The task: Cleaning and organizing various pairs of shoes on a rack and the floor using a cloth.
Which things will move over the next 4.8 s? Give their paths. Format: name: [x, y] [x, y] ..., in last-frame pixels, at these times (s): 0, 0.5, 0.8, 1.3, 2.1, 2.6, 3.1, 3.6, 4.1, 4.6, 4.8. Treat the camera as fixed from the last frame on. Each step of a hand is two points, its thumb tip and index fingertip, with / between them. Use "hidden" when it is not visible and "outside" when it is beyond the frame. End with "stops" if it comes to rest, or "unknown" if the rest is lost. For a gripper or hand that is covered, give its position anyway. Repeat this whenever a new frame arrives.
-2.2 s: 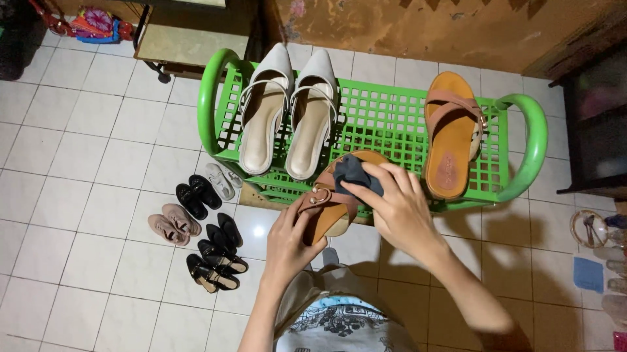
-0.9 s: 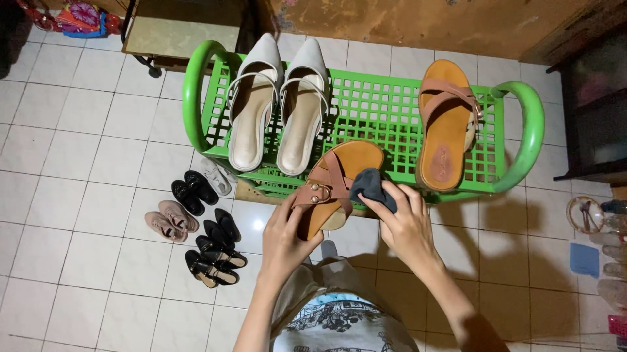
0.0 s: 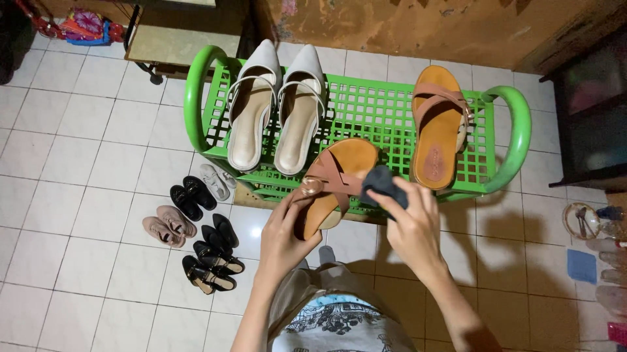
tan sandal with pink cross straps: [334, 185] [334, 181] [334, 180] [333, 181] [336, 179] [339, 177] [339, 178] [341, 177] [345, 173] [352, 178] [356, 171]
dark grey cloth with yellow mark: [382, 187] [368, 167] [357, 187] [357, 198] [348, 198] [351, 202] [347, 202] [345, 203] [370, 197] [391, 190] [419, 179]
left hand: [316, 231]/[308, 198] [328, 224]/[319, 195] [326, 223]/[319, 195] [327, 222]/[319, 194] [329, 225]/[322, 191] [332, 223]/[325, 190] [332, 224]/[324, 191] [333, 224]/[325, 192] [354, 220]/[328, 178] [364, 250]/[331, 175] [382, 238]/[334, 169]
right hand: [396, 211]/[373, 192] [370, 196]/[359, 169] [362, 209]/[346, 187] [366, 220]/[351, 198] [359, 225]/[341, 199] [357, 225]/[345, 210] [361, 230]/[339, 217] [364, 230]/[340, 220] [370, 198]/[372, 168] [392, 186]/[393, 162] [422, 176]/[431, 155]

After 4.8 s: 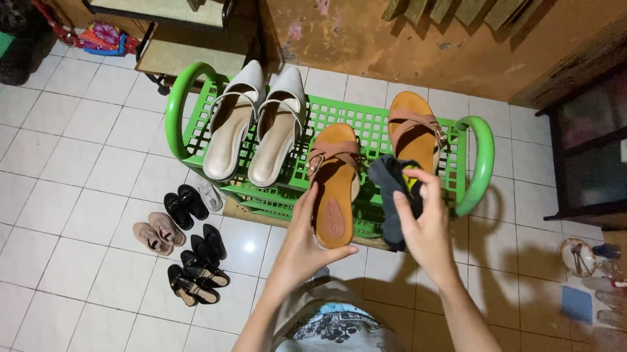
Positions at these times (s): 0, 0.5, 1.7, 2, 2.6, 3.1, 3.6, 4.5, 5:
tan sandal with pink cross straps: [334, 185] [344, 173] [342, 168] [340, 182] [314, 227] [293, 248] [239, 244] [214, 231] [213, 225]
dark grey cloth with yellow mark: [396, 196] [357, 177] [356, 185] [360, 211] [345, 251] [329, 252] [264, 264] [225, 248] [186, 208]
left hand: [356, 252]/[314, 182] [373, 243]/[339, 182] [321, 173]/[314, 143] [307, 180]/[289, 143] [259, 194]/[293, 180] [229, 219]/[258, 198] [176, 227]/[207, 204] [159, 208]/[194, 192] [160, 202]/[201, 186]
right hand: [398, 193]/[407, 173] [363, 200]/[358, 173] [342, 222]/[358, 175] [343, 240]/[359, 203] [334, 284]/[339, 250] [345, 256]/[338, 238] [269, 318]/[257, 282] [211, 306]/[225, 264] [177, 279]/[203, 239]

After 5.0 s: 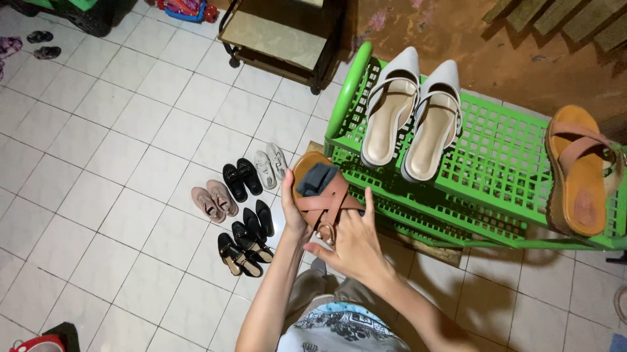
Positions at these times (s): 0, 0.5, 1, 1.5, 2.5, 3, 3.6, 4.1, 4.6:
tan sandal with pink cross straps: [328, 203] [322, 200] [334, 198] [335, 195] [309, 190] [319, 196] [305, 195] [309, 188] [308, 189]
dark grey cloth with yellow mark: [317, 182] [341, 223] [327, 181] [353, 214] [336, 219] [338, 207] [363, 213] [366, 215] [359, 213]
left hand: [285, 170]/[322, 163] [278, 163]/[306, 155] [291, 163]/[321, 153] [291, 157]/[321, 148] [257, 160]/[287, 143] [274, 162]/[299, 153] [249, 161]/[285, 147] [248, 172]/[291, 156] [262, 180]/[296, 164]
right hand: [305, 249]/[323, 216] [321, 276]/[333, 234] [319, 245]/[333, 214] [341, 259]/[349, 227] [358, 261]/[347, 244] [356, 234]/[335, 214] [339, 253]/[360, 216] [344, 244]/[362, 219] [333, 242]/[353, 221]

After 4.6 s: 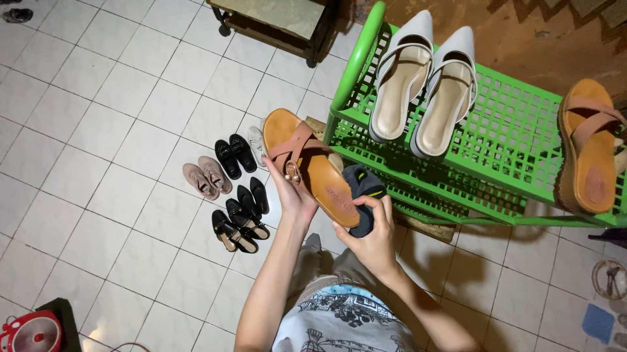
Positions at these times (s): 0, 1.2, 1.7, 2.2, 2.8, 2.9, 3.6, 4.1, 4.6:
tan sandal with pink cross straps: [311, 168] [308, 152] [303, 153] [317, 153] [310, 155] [306, 155] [290, 157] stops
dark grey cloth with yellow mark: [363, 194] [344, 208] [340, 215] [337, 198] [331, 197] [332, 210] [331, 211] [328, 212] [336, 202]
left hand: [262, 159]/[297, 143] [260, 143]/[295, 127] [258, 142]/[288, 126] [275, 145]/[305, 130] [268, 144]/[302, 130] [260, 144]/[292, 129] [246, 147]/[274, 131] [246, 148]/[278, 133] [251, 144]/[280, 127]
right hand: [336, 223]/[357, 202] [353, 230]/[338, 205] [354, 241]/[337, 212] [350, 226]/[329, 197] [344, 221]/[322, 198] [345, 237]/[324, 211] [343, 231]/[325, 212] [338, 229]/[324, 214] [344, 223]/[331, 200]

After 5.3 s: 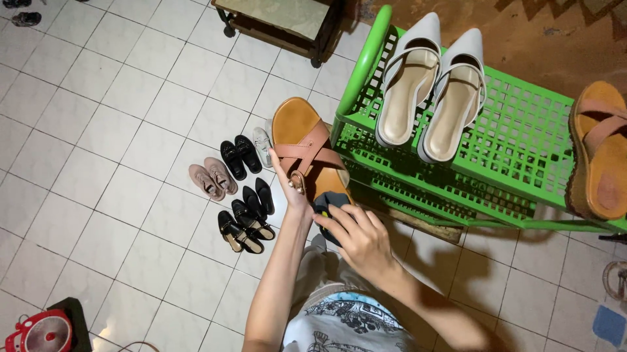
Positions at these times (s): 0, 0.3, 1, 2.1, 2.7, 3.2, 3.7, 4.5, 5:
tan sandal with pink cross straps: [312, 163] [321, 166] [357, 185] [524, 174] [511, 164] [523, 154] [525, 151] [532, 152] [532, 152]
dark grey cloth with yellow mark: [331, 211] [339, 197] [381, 225] [559, 234] [549, 216] [536, 213] [532, 221] [462, 243] [397, 186]
left hand: [269, 156]/[299, 140] [277, 156]/[308, 141] [303, 172]/[336, 157] [467, 130]/[500, 135] [462, 133]/[442, 154] [474, 144]/[470, 141] [465, 196]/[472, 171] [403, 204]/[401, 200] [390, 187]/[385, 170]
right hand: [340, 235]/[320, 214] [340, 218]/[328, 197] [371, 242]/[370, 223] [481, 247]/[545, 209] [478, 227]/[533, 195] [467, 217]/[524, 188] [476, 222]/[526, 187] [453, 248]/[459, 224] [408, 182]/[404, 171]

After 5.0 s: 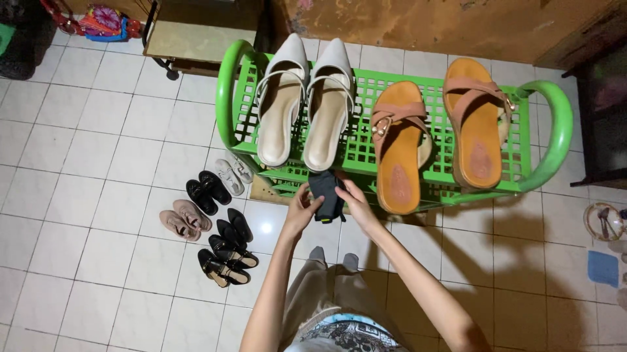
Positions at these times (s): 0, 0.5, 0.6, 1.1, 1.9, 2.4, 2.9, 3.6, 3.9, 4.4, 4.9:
tan sandal with pink cross straps: [400, 146] [400, 146] [400, 146] [400, 146] [400, 146] [402, 144] [425, 125] [426, 118] [428, 117] [427, 119] [422, 117]
left hand: [322, 197]/[317, 182] [310, 183]/[303, 181] [309, 183]/[303, 181] [320, 191]/[313, 179] [407, 207]/[380, 173] [407, 194]/[385, 161] [424, 180]/[407, 143] [426, 177]/[407, 139] [430, 183]/[404, 139] [423, 183]/[401, 139] [421, 180]/[397, 139]
right hand: [338, 188]/[335, 178] [332, 183]/[334, 178] [333, 186]/[336, 183] [356, 196]/[354, 188] [428, 183]/[473, 158] [435, 172]/[467, 142] [441, 178]/[472, 153] [441, 178]/[471, 156] [441, 180]/[473, 157] stops

